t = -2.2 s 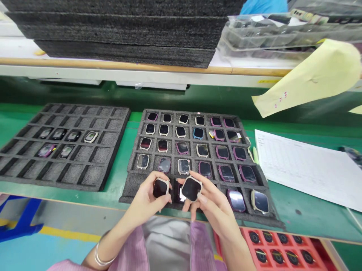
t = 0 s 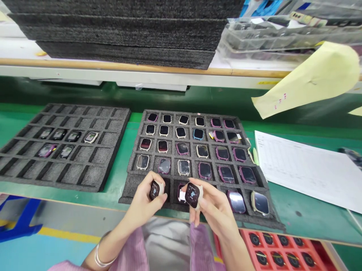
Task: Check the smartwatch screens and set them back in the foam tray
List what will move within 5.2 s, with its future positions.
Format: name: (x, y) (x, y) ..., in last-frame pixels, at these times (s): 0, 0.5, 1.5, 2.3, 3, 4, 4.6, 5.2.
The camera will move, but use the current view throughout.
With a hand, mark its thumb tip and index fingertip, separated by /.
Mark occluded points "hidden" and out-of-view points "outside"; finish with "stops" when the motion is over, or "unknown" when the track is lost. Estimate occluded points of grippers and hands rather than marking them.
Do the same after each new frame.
silver smartwatch: (156, 190) (156, 193) (157, 189) (162, 189) (156, 194) (163, 172) (163, 173) (164, 175)
silver smartwatch: (193, 194) (194, 194) (192, 190) (194, 192) (191, 196) (196, 181) stops
left hand: (164, 194)/(161, 187) (164, 196)/(162, 189) (167, 190)/(162, 184) (161, 188)/(170, 173) (165, 197)/(164, 192) (176, 174)/(169, 168) (171, 176)/(170, 170) (171, 178)/(171, 173)
right hand: (198, 196)/(190, 178) (200, 196)/(191, 179) (198, 193)/(192, 173) (195, 193)/(192, 171) (194, 200)/(190, 181) (203, 182)/(193, 165) stops

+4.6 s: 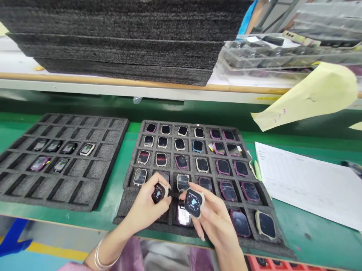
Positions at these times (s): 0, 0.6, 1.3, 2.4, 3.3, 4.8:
left hand: (168, 196)/(167, 190) (168, 198)/(168, 193) (169, 198)/(167, 193) (165, 192)/(174, 177) (170, 197)/(166, 190) (167, 199)/(164, 194)

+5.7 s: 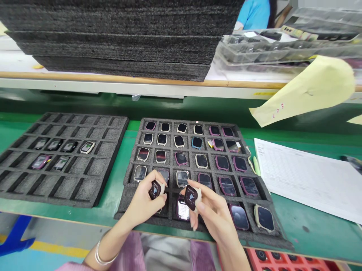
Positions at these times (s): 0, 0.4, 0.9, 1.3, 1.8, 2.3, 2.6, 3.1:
silver smartwatch: (156, 190) (156, 189) (156, 189) (157, 190) (164, 192) (165, 195) (166, 197) (163, 198)
silver smartwatch: (192, 197) (192, 196) (193, 198) (193, 198) (195, 196) (197, 199) (199, 200) (207, 212)
left hand: (164, 192)/(162, 188) (164, 190)/(162, 186) (164, 191)/(162, 187) (168, 192)/(164, 187) (164, 192)/(172, 176) (164, 197)/(172, 176) stops
right hand: (196, 199)/(189, 180) (197, 198)/(191, 179) (198, 200)/(192, 180) (199, 199)/(191, 180) (197, 198)/(192, 177) (198, 198)/(195, 175) (197, 195)/(194, 175) (216, 198)/(198, 194)

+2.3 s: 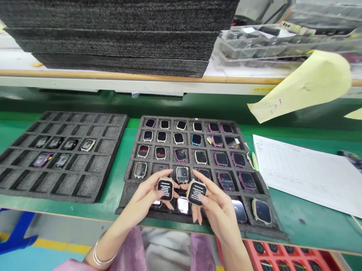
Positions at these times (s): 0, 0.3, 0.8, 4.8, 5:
silver smartwatch: (165, 189) (166, 191) (165, 191) (131, 197) (131, 197)
silver smartwatch: (197, 193) (198, 194) (207, 205) (207, 212) (207, 212)
left hand: (165, 191)/(172, 171) (166, 194)/(173, 172) (166, 192)/(172, 173) (156, 210)/(158, 203) (226, 242)/(226, 230)
right hand: (198, 192)/(194, 170) (196, 189)/(194, 170) (215, 192)/(198, 188) (283, 220)/(278, 223) (265, 224)/(273, 221)

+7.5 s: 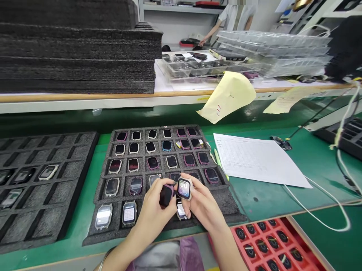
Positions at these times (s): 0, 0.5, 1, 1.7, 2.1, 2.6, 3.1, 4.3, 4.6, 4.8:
purple smartwatch: (166, 195) (165, 198) (163, 198) (163, 199) (162, 200) (162, 201) (161, 193) (156, 200) (157, 201) (152, 203)
silver smartwatch with colorful display: (184, 188) (186, 189) (185, 191) (186, 193) (185, 193) (187, 193) (184, 193) (182, 197) (183, 199) (178, 200)
left hand: (171, 196)/(175, 186) (171, 198)/(174, 193) (171, 199)/(172, 193) (172, 200)/(172, 195) (170, 200)/(171, 196) (169, 202)/(170, 197) (174, 199)/(164, 176) (165, 203)/(164, 191) (166, 203)/(164, 194) (168, 204)/(160, 187)
right hand: (190, 188)/(182, 174) (189, 190)/(183, 176) (189, 191)/(182, 177) (188, 194)/(183, 179) (188, 194)/(183, 180) (190, 194)/(185, 180) (189, 192)/(181, 179) (186, 201)/(181, 183) (183, 202)/(178, 184) (182, 208)/(172, 184)

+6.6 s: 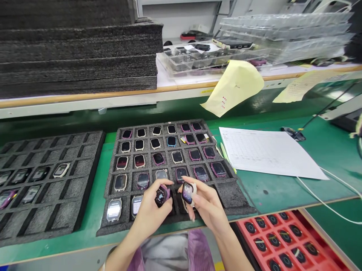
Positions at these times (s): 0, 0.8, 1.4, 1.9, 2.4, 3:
left hand: (168, 198)/(172, 184) (167, 196)/(170, 185) (163, 184)/(171, 179) (166, 194)/(171, 179) (172, 202)/(171, 193) (170, 200)/(171, 189)

